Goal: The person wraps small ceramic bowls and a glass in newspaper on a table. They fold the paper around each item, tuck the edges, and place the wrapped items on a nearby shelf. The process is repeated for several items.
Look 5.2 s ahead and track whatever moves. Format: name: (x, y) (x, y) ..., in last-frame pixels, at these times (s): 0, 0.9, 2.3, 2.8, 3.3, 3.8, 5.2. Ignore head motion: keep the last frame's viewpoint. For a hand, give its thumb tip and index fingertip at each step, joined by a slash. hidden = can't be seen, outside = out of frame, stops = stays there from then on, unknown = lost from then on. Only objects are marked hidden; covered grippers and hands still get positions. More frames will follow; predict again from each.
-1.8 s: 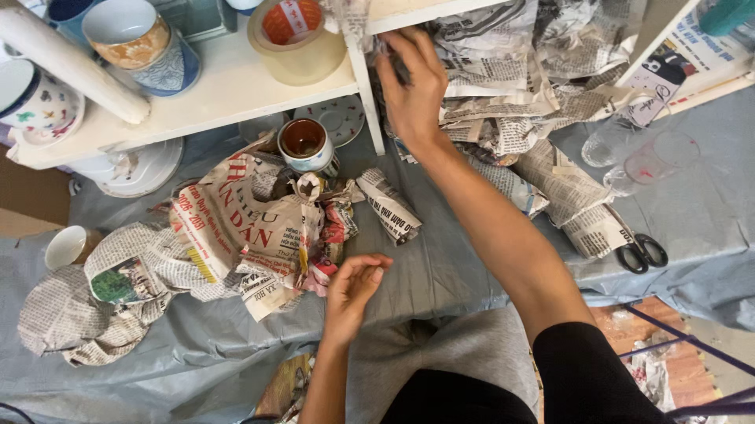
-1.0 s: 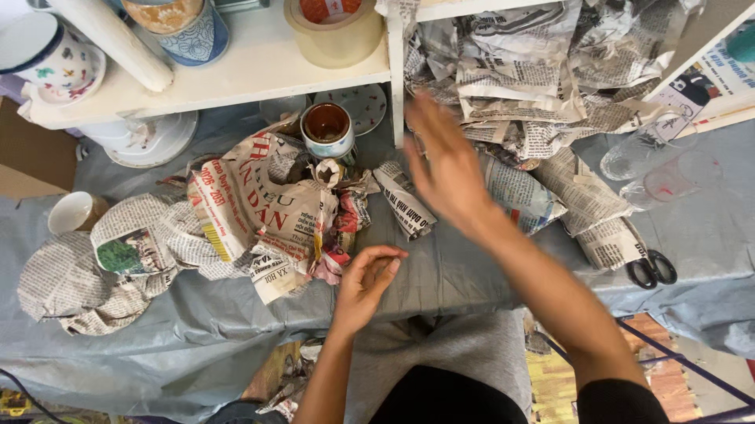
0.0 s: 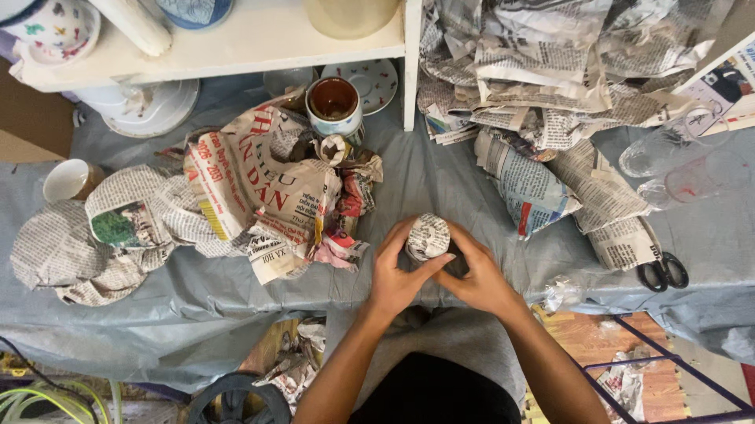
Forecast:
small cylindrical newspaper-wrapped bundle: (428, 239) (420, 259) (423, 250) (427, 246) (429, 240) (427, 240) (405, 262)
left hand: (445, 257)/(425, 223) (427, 269)/(437, 243) (443, 270)/(443, 241) (441, 265)/(444, 228) (441, 261)/(446, 221) (442, 262)/(446, 220) (440, 275)/(438, 240)
right hand: (434, 270)/(437, 218) (443, 280)/(449, 253) (455, 268)/(460, 254) (441, 265)/(449, 241) (444, 259)/(451, 240) (443, 256)/(444, 245) (452, 272)/(446, 254)

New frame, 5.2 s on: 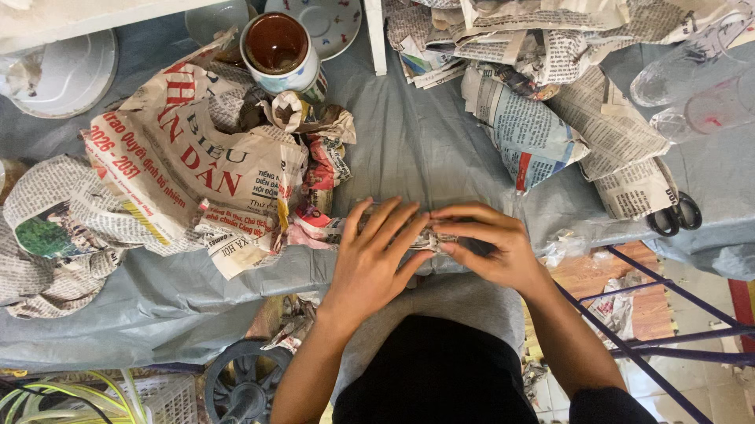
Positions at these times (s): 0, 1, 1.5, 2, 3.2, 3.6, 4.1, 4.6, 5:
left hand: (430, 255)/(424, 216) (426, 263)/(425, 241) stops
right hand: (443, 248)/(435, 229) (443, 270)/(439, 257) (440, 269)/(438, 256) (434, 264)/(436, 253) (431, 264)/(433, 253) (434, 260)/(437, 250) (435, 259)/(438, 249) (440, 259)/(442, 250) (444, 260)/(444, 253)

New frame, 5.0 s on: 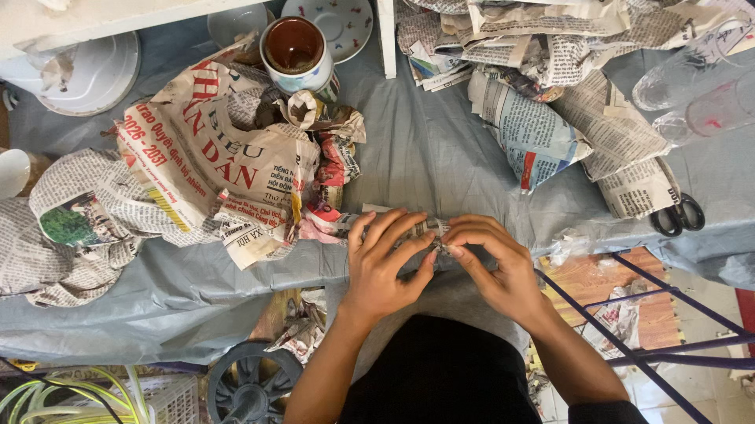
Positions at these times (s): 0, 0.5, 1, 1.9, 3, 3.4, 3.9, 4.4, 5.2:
small cylindrical newspaper-wrapped bundle: (395, 230) (396, 230) (396, 230) (400, 231) (404, 232) (404, 231) (403, 232) (403, 232) (411, 233)
left hand: (431, 254)/(431, 237) (430, 253)/(431, 237) (432, 251)/(431, 237) (431, 252)/(433, 234) (441, 250)/(436, 243) (432, 250)/(450, 233) stops
right hand: (451, 251)/(451, 244) (456, 251)/(456, 245) (457, 258)/(456, 247) (462, 261)/(460, 251) (461, 273)/(458, 265) (458, 276)/(460, 266) (459, 277)/(461, 268) (456, 276)/(461, 267) (474, 255)/(484, 238)

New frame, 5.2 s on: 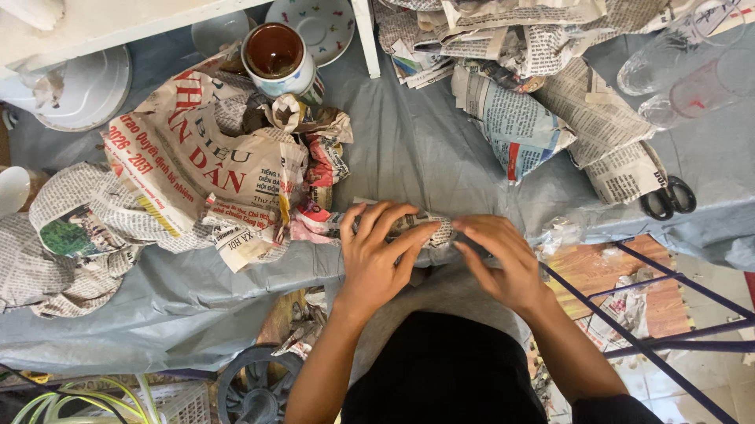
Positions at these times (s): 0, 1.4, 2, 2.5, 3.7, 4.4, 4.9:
left hand: (423, 238)/(434, 224) (429, 209)/(432, 203) (429, 208)/(434, 203) (429, 209)/(432, 204) (428, 208)/(430, 204) (430, 200)/(430, 195) (426, 190)/(424, 188)
right hand: (459, 246)/(466, 229) (472, 220)/(470, 206) (474, 230)/(471, 215) (471, 237)/(469, 220) (463, 234)/(461, 218) (459, 224)/(464, 216) (461, 215)/(461, 207)

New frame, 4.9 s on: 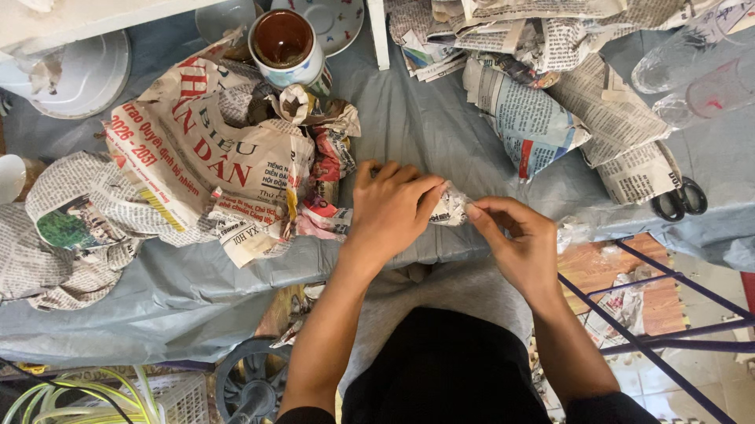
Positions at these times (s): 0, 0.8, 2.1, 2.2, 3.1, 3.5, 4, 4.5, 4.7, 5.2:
small cylindrical newspaper-wrapped bundle: (409, 212) (409, 213) (417, 200) (417, 198) (414, 196) (414, 195) (415, 193) (419, 187) stops
left hand: (440, 188)/(437, 185) (441, 189)/(436, 187) (421, 225)/(437, 181) (423, 219)/(437, 179) (422, 222)/(432, 180) (424, 220)/(432, 179) (426, 217)/(432, 176) (431, 214)/(436, 174) stops
right hand: (473, 214)/(474, 205) (475, 217)/(476, 209) (471, 228)/(472, 197) (472, 227)/(473, 195) (472, 223)/(474, 192) (470, 223)/(471, 191) (471, 218)/(481, 186) (472, 225)/(497, 191) (472, 211)/(502, 187) (474, 217)/(493, 199)

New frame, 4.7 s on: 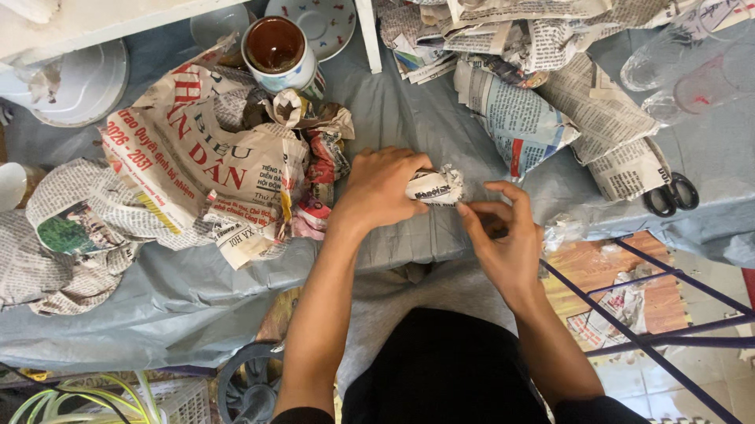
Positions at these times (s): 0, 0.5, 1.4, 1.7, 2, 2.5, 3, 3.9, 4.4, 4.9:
right hand: (464, 209)/(491, 185) (465, 215)/(484, 197) (461, 216)/(486, 177) (459, 216)/(484, 186) (460, 217)/(479, 194) (461, 213)/(459, 205) stops

